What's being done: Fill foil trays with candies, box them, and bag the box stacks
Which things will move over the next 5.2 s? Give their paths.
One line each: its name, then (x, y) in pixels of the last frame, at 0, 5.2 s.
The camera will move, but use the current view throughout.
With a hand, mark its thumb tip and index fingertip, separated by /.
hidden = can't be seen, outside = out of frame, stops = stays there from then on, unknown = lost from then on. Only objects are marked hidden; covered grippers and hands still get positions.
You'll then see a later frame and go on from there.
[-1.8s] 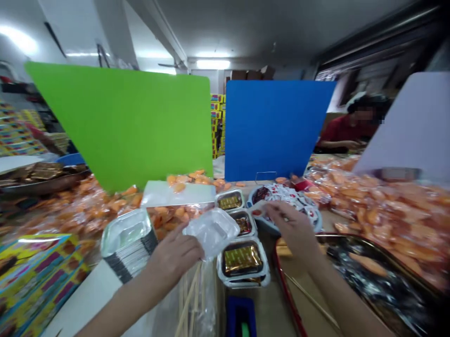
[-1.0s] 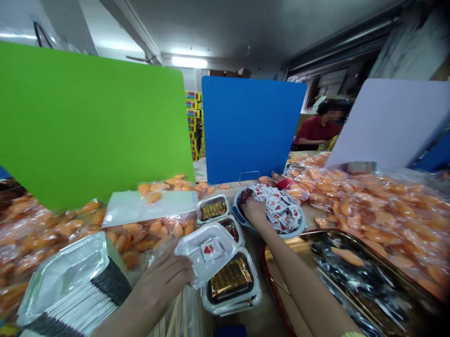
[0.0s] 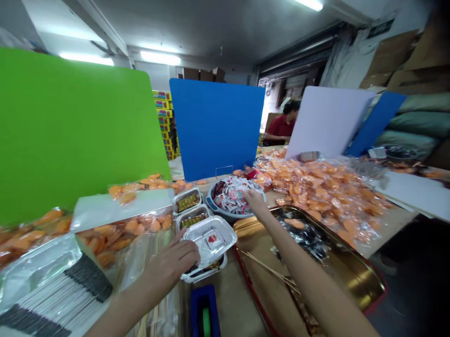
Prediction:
foil tray: (209, 244) (211, 297)
right hand: (243, 192)/(242, 200) (223, 299)/(216, 290)

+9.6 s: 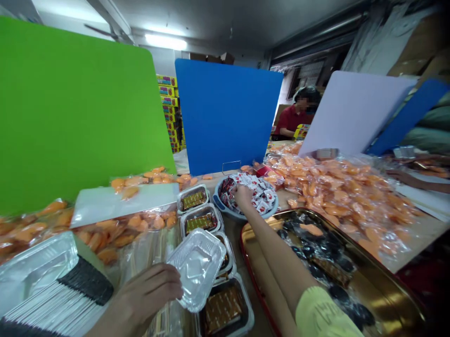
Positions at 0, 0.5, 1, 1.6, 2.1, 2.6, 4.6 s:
foil tray: (196, 268) (205, 266) (225, 266) (232, 292) (236, 314) outside outside
small bunch of candy sachets: hidden hidden (241, 218) (236, 287) (241, 306) outside hidden
gold candy packet: (330, 271) (330, 271) (330, 271) (330, 271) (330, 271) hidden outside
left hand: (172, 299)/(184, 297) (182, 287)/(194, 293) (210, 290)/(215, 294) (211, 324)/(216, 326) outside outside outside
right hand: (232, 190)/(234, 192) (229, 192)/(234, 194) (245, 206)/(244, 215) (315, 229)/(305, 225) (323, 237)/(320, 235) unknown

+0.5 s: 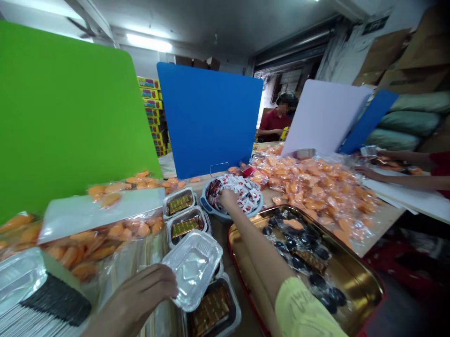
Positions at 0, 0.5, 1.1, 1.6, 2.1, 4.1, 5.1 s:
foil tray: (192, 269) (213, 267) (220, 291) (224, 313) (229, 336) outside (208, 310)
small bunch of candy sachets: hidden (227, 218) (221, 285) (227, 303) (230, 334) hidden hidden
gold candy packet: (311, 260) (311, 260) (311, 260) (311, 260) hidden outside (206, 314)
left hand: (167, 292)/(179, 297) (195, 291)/(201, 295) (195, 324)/(201, 326) outside outside outside outside/(107, 322)
right hand: (217, 194)/(221, 195) (230, 206)/(230, 215) (296, 224)/(288, 221) (303, 230)/(301, 229) unknown

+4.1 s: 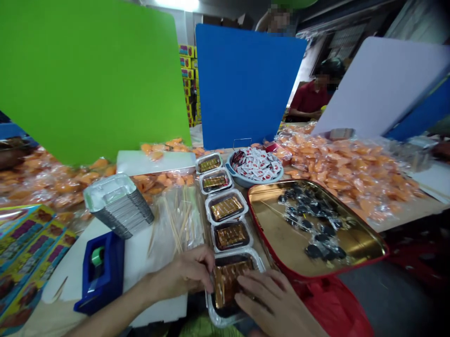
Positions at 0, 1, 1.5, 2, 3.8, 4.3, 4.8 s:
foil tray: (235, 286) (229, 233) stops
green plastic basin: (292, 3) (292, 3) (292, 3) outside (333, 211) (330, 201) (307, 164)
gold candy packet: (232, 282) (228, 233) stops
left hand: (213, 293)/(212, 294) (167, 221)/(173, 216) (282, 18)/outside outside (294, 175)/(289, 190) (295, 167)/(297, 173) unknown
right hand: (248, 331)/(234, 300) (233, 250)/(226, 245) unknown

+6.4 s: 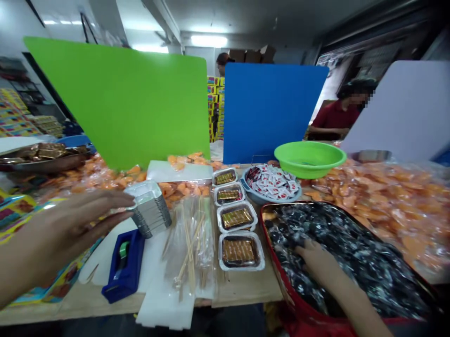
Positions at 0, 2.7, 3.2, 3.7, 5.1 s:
foil tray: (141, 193) hidden (227, 240) (235, 276) (241, 250)
small bunch of candy sachets: hidden hidden (244, 213) (237, 273) hidden
right hand: (309, 263)/(294, 254) (252, 177)/(256, 182) (254, 205)/(252, 201) (285, 236)/(286, 237) (261, 250)/(257, 242)

